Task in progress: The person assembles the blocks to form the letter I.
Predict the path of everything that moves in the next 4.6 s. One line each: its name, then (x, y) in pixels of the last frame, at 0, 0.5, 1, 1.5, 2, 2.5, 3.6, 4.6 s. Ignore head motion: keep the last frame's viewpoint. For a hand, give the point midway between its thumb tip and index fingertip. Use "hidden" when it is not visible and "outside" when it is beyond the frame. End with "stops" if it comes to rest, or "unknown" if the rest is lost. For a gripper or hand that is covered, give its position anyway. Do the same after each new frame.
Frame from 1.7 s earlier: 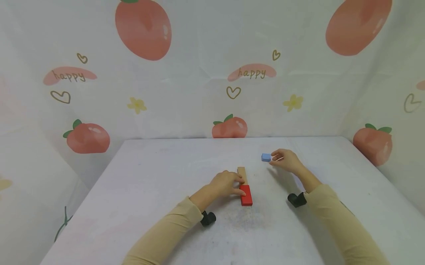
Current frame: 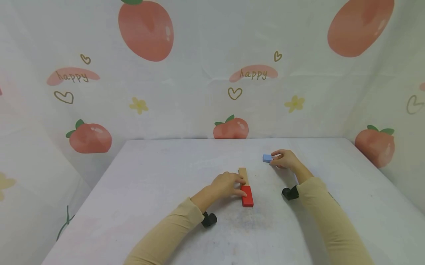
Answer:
small blue block: (267, 158) (267, 158) (267, 158) (267, 158) (265, 159) (261, 160) (253, 161) (247, 162)
right hand: (270, 160) (270, 160) (270, 160) (270, 161) (268, 160) (264, 161) (255, 162) (250, 163)

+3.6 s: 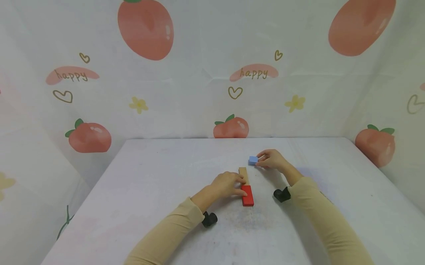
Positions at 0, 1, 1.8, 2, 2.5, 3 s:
small blue block: (253, 160) (248, 161) (245, 162) stops
right hand: (256, 162) (250, 163) (247, 162) stops

